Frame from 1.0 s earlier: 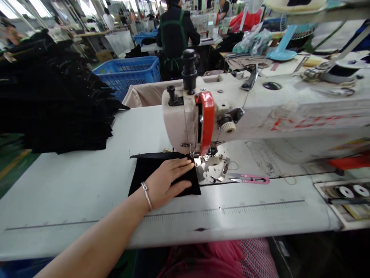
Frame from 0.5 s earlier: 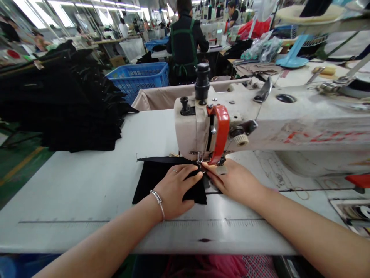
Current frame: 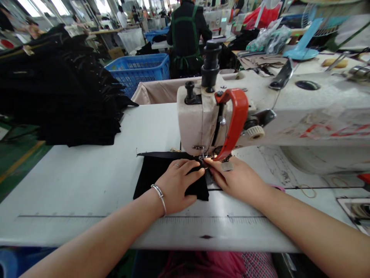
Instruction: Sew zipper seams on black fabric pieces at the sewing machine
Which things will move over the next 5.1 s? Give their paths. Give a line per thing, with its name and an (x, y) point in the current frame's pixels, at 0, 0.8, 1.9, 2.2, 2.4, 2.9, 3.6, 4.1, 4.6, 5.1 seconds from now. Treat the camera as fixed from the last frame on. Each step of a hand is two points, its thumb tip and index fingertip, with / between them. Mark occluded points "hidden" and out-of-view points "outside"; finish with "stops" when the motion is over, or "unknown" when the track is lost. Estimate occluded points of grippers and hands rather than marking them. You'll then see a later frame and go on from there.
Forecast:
black fabric zipper pouch: (172, 177) (172, 175) (171, 176) (171, 175) (171, 176) (171, 167) (173, 165) (172, 164) (171, 159) (172, 157)
left hand: (192, 194)/(205, 172) (192, 192)/(204, 170) (191, 193)/(204, 171) (192, 176)/(202, 166) (194, 185)/(206, 173) (192, 180)/(205, 170) (197, 187)/(205, 185) (200, 187)/(206, 186) (200, 179)/(204, 178) (201, 174)/(204, 174)
right hand: (213, 170)/(206, 159) (219, 163)/(215, 160) (231, 176)/(222, 164) (220, 171)/(219, 164) (216, 193)/(206, 191) (213, 196)/(203, 193) (219, 194)/(209, 194) (215, 197)/(205, 193) (214, 191)/(203, 185) (216, 187)/(205, 182)

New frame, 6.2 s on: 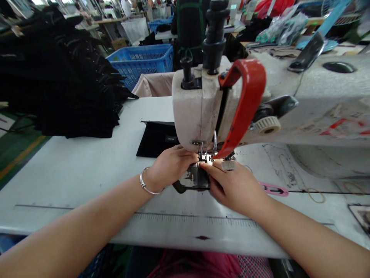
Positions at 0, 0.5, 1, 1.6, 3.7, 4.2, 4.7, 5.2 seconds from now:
black fabric zipper pouch: (169, 142) (169, 142) (166, 190) (175, 203) (176, 199) (174, 197) stops
left hand: (195, 160)/(198, 162) (193, 158)/(199, 161) (192, 179)/(201, 167) (194, 178)/(201, 165) unknown
right hand: (212, 178)/(202, 167) (211, 178)/(202, 166) (213, 180)/(201, 168) (213, 180)/(201, 167) (208, 240)/(193, 231) (209, 240)/(208, 245) (202, 239)/(198, 231) (206, 252)/(198, 245)

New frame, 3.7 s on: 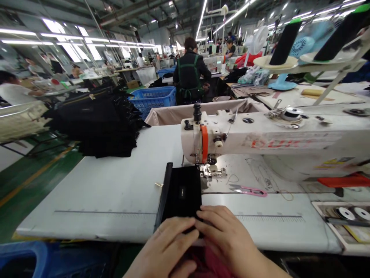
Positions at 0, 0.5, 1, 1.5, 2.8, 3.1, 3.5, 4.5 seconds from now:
black fabric zipper pouch: (181, 200) (180, 200) (181, 197) (181, 197) (181, 198) (181, 197) (182, 196) (182, 179)
right hand: (206, 231)/(195, 223) (206, 230)/(206, 235) (201, 227)/(199, 224) (204, 239)/(199, 235) (211, 247)/(207, 247) (207, 244)/(201, 236) (208, 244)/(201, 242) (205, 214)/(199, 209)

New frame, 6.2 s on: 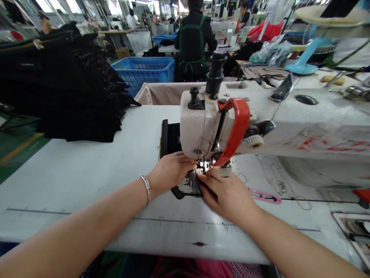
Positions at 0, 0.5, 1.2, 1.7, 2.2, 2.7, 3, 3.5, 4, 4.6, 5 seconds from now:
black fabric zipper pouch: (176, 145) (177, 143) (169, 192) (171, 188) (170, 188) (170, 172) (171, 167) (171, 155) (170, 161) stops
left hand: (193, 167)/(197, 169) (190, 165)/(195, 168) (187, 187)/(199, 178) (194, 203)/(200, 185) (194, 214)/(201, 195) (193, 193)/(201, 179) (193, 184)/(199, 172) (190, 179)/(194, 172) (197, 180)/(199, 180) (194, 179)/(198, 180) (193, 177)/(199, 178)
right hand: (204, 186)/(199, 177) (204, 185)/(197, 176) (208, 189)/(197, 181) (212, 189)/(200, 183) (214, 192)/(202, 190) (212, 187)/(199, 175) (212, 186)/(200, 172) (217, 173)/(221, 176) (205, 183)/(202, 181) stops

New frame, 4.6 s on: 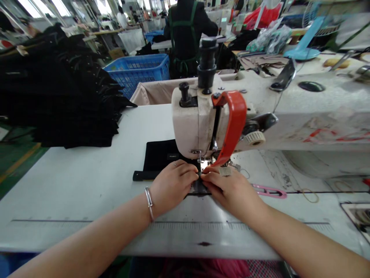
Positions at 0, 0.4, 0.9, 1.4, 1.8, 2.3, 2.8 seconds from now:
black fabric zipper pouch: (168, 161) (169, 160) (170, 155) stops
left hand: (195, 178)/(199, 179) (194, 176)/(200, 177) (192, 170)/(199, 171) stops
right hand: (206, 181)/(202, 179) (206, 180)/(202, 178) (207, 173)/(203, 171) stops

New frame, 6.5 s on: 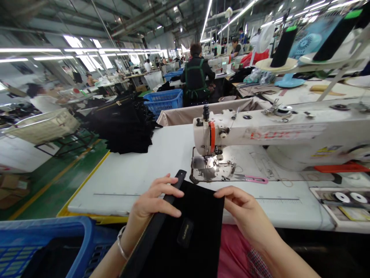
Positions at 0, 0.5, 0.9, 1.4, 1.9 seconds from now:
black fabric zipper pouch: (184, 236) (192, 233) (191, 234) (197, 215) (196, 225)
left hand: (175, 212)/(181, 218) (175, 226)/(185, 225) (175, 230)/(186, 226) (159, 185)/(168, 172) (184, 203)/(183, 194)
right hand: (220, 198)/(216, 196) (226, 197)/(225, 189) (227, 197)/(226, 190) (218, 193)/(225, 194) (221, 164)/(228, 163)

